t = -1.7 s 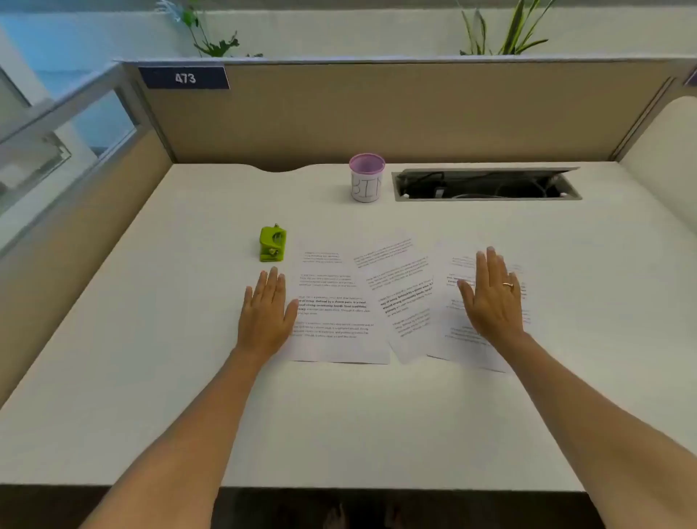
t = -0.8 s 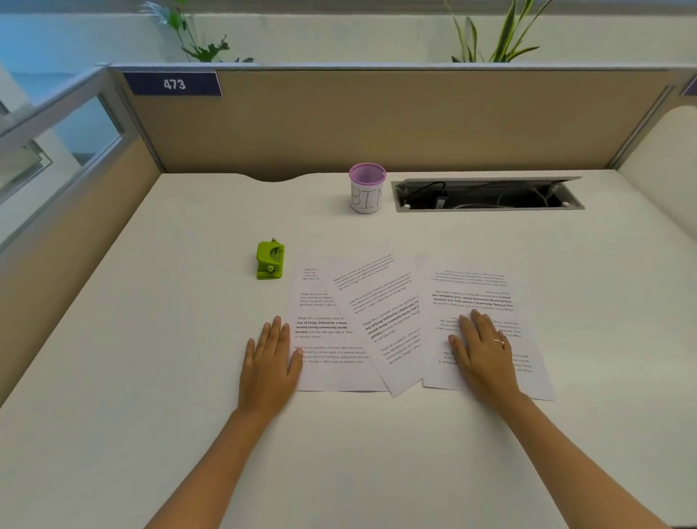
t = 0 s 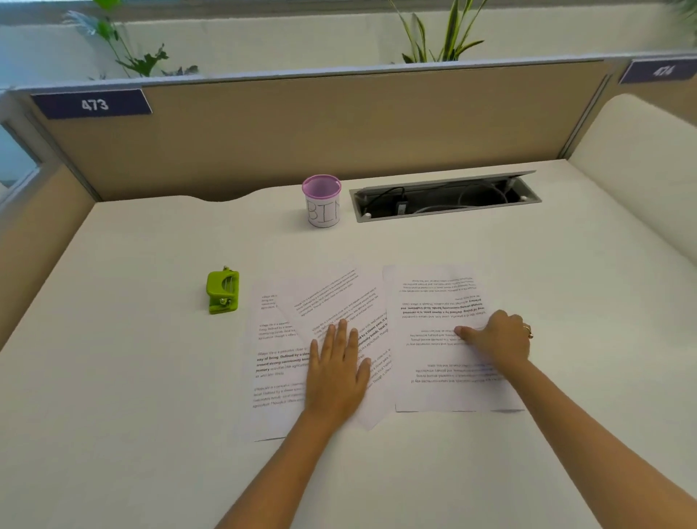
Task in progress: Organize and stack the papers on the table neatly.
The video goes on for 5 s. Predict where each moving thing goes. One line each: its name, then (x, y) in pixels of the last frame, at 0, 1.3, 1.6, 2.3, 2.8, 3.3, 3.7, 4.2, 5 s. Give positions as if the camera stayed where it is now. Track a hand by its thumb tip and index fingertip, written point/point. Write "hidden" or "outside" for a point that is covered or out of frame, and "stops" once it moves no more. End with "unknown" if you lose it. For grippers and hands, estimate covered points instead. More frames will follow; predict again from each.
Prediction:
printed paper sheet: (281, 358) (281, 358) (281, 358) (281, 358) (281, 358) (281, 358) (281, 358) (299, 354) (340, 261)
printed paper sheet: (346, 322) (346, 322) (346, 322) (402, 306) (377, 267) (343, 347) (376, 337) (393, 343) (426, 359)
printed paper sheet: (446, 336) (419, 240) (343, 310) (335, 350) (317, 372) hidden hidden hidden hidden
left hand: (365, 358)/(350, 326) (357, 252)/(359, 255) (294, 326)/(291, 310) (295, 357)/(299, 352) (276, 347)/(289, 345) (297, 354)/(297, 347) (299, 337)/(292, 334) (278, 343)/(240, 351) (279, 258)/(282, 258)
right hand: (454, 330)/(490, 334) (431, 187)/(461, 113) (406, 289)/(436, 256) (423, 303)/(426, 305) (435, 271)/(436, 273) (391, 343)/(397, 333) (412, 320)/(410, 316) (429, 325)/(429, 322) (440, 316)/(447, 334)

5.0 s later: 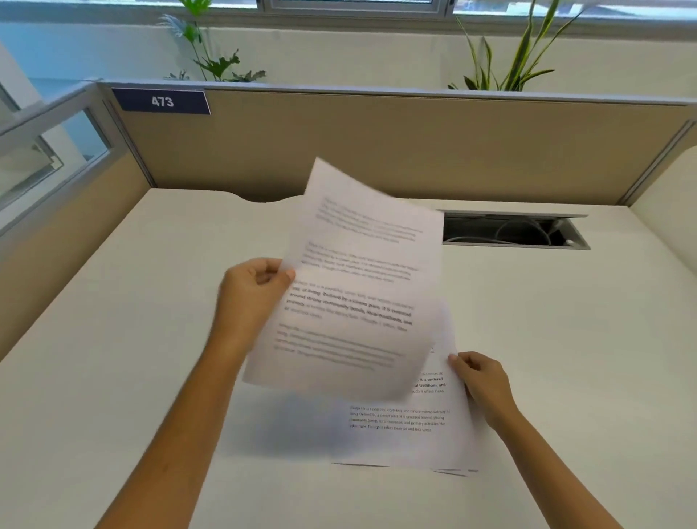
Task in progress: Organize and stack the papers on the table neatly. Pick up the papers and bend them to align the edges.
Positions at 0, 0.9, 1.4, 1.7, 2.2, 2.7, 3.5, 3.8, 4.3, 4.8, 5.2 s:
printed paper sheet: (348, 286) (408, 362) (402, 376) (417, 264) (401, 296) (403, 285) (417, 320) (419, 300) (401, 330) (405, 355) (437, 333)
left hand: (291, 272)/(294, 273) (348, 331)/(323, 318) (345, 337)/(352, 328) (346, 261)/(352, 249) (342, 287)/(344, 276) (320, 260)/(264, 217) (308, 259)/(316, 250) (309, 267)/(318, 263) (316, 320)/(310, 305) (315, 331)/(291, 306) (369, 282)/(361, 227)
right hand: (451, 356)/(456, 377) (454, 356)/(455, 349) (435, 350)/(430, 341) (464, 284)/(460, 279) (446, 307)/(439, 297) (458, 297)/(451, 293) (522, 275)/(510, 252) (482, 289)/(482, 278) (455, 330)/(454, 329) (452, 340)/(452, 339) (475, 273)/(462, 262)

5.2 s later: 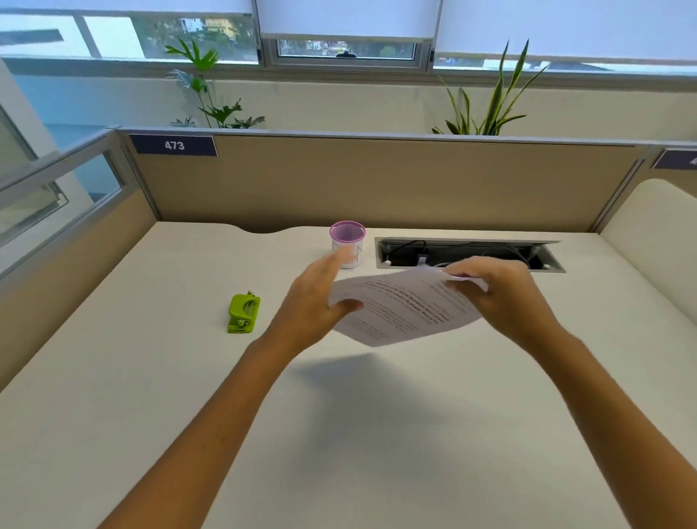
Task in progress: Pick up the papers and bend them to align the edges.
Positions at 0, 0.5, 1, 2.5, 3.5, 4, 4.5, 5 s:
printed paper sheet: (401, 305) (399, 296) (392, 311) (412, 312) (383, 322) (390, 340) (380, 330) (352, 327)
left hand: (360, 298)/(353, 249) (351, 294)/(360, 288) (348, 307)/(343, 291) (360, 274)/(369, 266) (338, 340)/(332, 326) (339, 348)/(333, 343) (360, 371)/(354, 359) (280, 377)/(279, 364)
right hand: (451, 286)/(439, 277) (469, 307)/(477, 265) (429, 317)/(428, 306) (460, 283)/(458, 285) (429, 348)/(431, 330) (448, 353)/(449, 338) (421, 353)/(419, 343) (386, 346)/(386, 331)

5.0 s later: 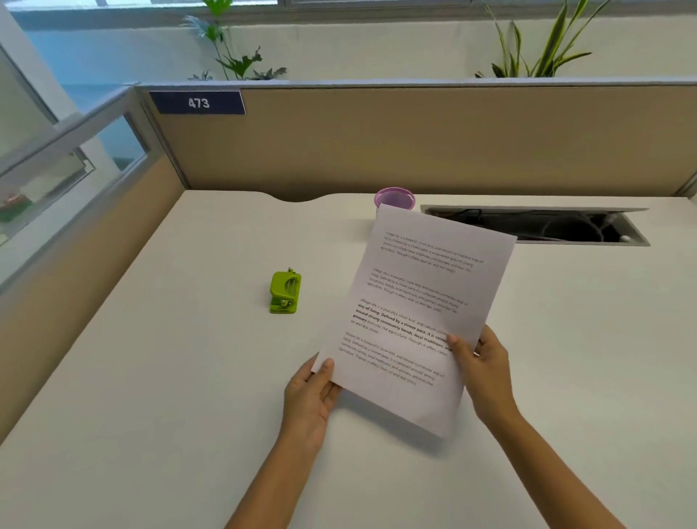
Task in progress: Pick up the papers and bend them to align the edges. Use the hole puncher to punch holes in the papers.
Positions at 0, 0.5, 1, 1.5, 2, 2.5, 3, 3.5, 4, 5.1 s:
green hole puncher: (285, 291) (285, 291) (273, 309) (261, 332) (260, 337) (260, 337) (264, 338) (267, 350) stops
printed paper sheet: (412, 314) (378, 334) (348, 335) (325, 345) stops
left hand: (333, 366)/(331, 352) (264, 279)/(264, 289) (266, 295)/(260, 304) (256, 319)/(251, 329) (256, 325)/(249, 334) (257, 325)/(250, 334) (263, 303)/(251, 306) (270, 289)/(261, 278) (272, 296)/(261, 276) (271, 295)/(274, 287)
right hand: (451, 336)/(453, 320) (413, 342)/(415, 335) (382, 341)/(384, 336) (355, 345)/(358, 342) (354, 345)/(357, 346) (354, 344)/(355, 343) (353, 344)/(355, 343) (354, 343)/(355, 343) (356, 345)/(359, 348) (355, 343)/(356, 343)

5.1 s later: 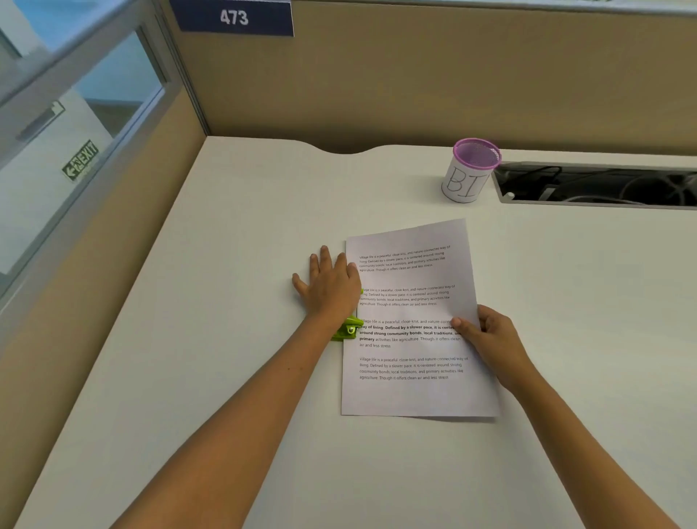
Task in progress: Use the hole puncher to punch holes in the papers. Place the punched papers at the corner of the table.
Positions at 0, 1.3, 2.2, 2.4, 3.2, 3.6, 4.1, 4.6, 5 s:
green hole puncher: (347, 324) (346, 308) stops
printed paper sheet: (414, 320) (511, 295) (455, 276) (401, 272) (237, 218) (234, 211) stops
left hand: (347, 264)/(342, 253) (467, 314)/(472, 308) (424, 340)/(422, 325) (365, 333)/(363, 321) (177, 252)/(174, 240) (180, 238)/(173, 233) (180, 238)/(171, 235) (189, 233)/(178, 222) (315, 284)/(309, 280)
right hand: (452, 318)/(453, 318) (549, 330)/(560, 308) (514, 360)/(509, 343) (455, 349)/(450, 340) (264, 254)/(266, 250) (253, 242)/(276, 230) (256, 243)/(279, 244) (273, 221)/(296, 213) (389, 290)/(402, 280)

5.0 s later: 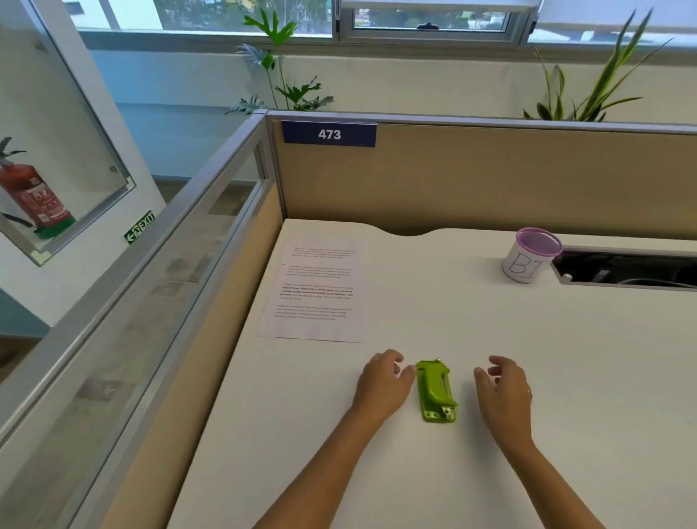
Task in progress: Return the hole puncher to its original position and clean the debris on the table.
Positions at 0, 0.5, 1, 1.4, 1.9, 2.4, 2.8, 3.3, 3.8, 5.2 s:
green hole puncher: (436, 392) (439, 386) (398, 378) (397, 378) (408, 326) (409, 318) (406, 319) stops
tiny paper scrap: hidden hidden (447, 419) (447, 419) (447, 419) (447, 419) (447, 419) (447, 419) (436, 402) (530, 401)
left hand: (413, 364)/(402, 359) (437, 376)/(416, 374) (393, 382)/(410, 380) (391, 376)/(421, 376) (406, 319)/(399, 315) (401, 305)/(396, 309) (411, 320)/(388, 295) (408, 405)/(397, 371) (397, 415)/(390, 379) (418, 409)/(405, 375)
right hand: (480, 372)/(490, 362) (526, 441)/(526, 431) (533, 442)/(526, 432) (529, 443)/(526, 432) (524, 428)/(514, 421) (521, 423)/(511, 419) (522, 423)/(510, 419) (494, 409)/(479, 396) (459, 426)/(443, 407) (531, 404)/(528, 400)

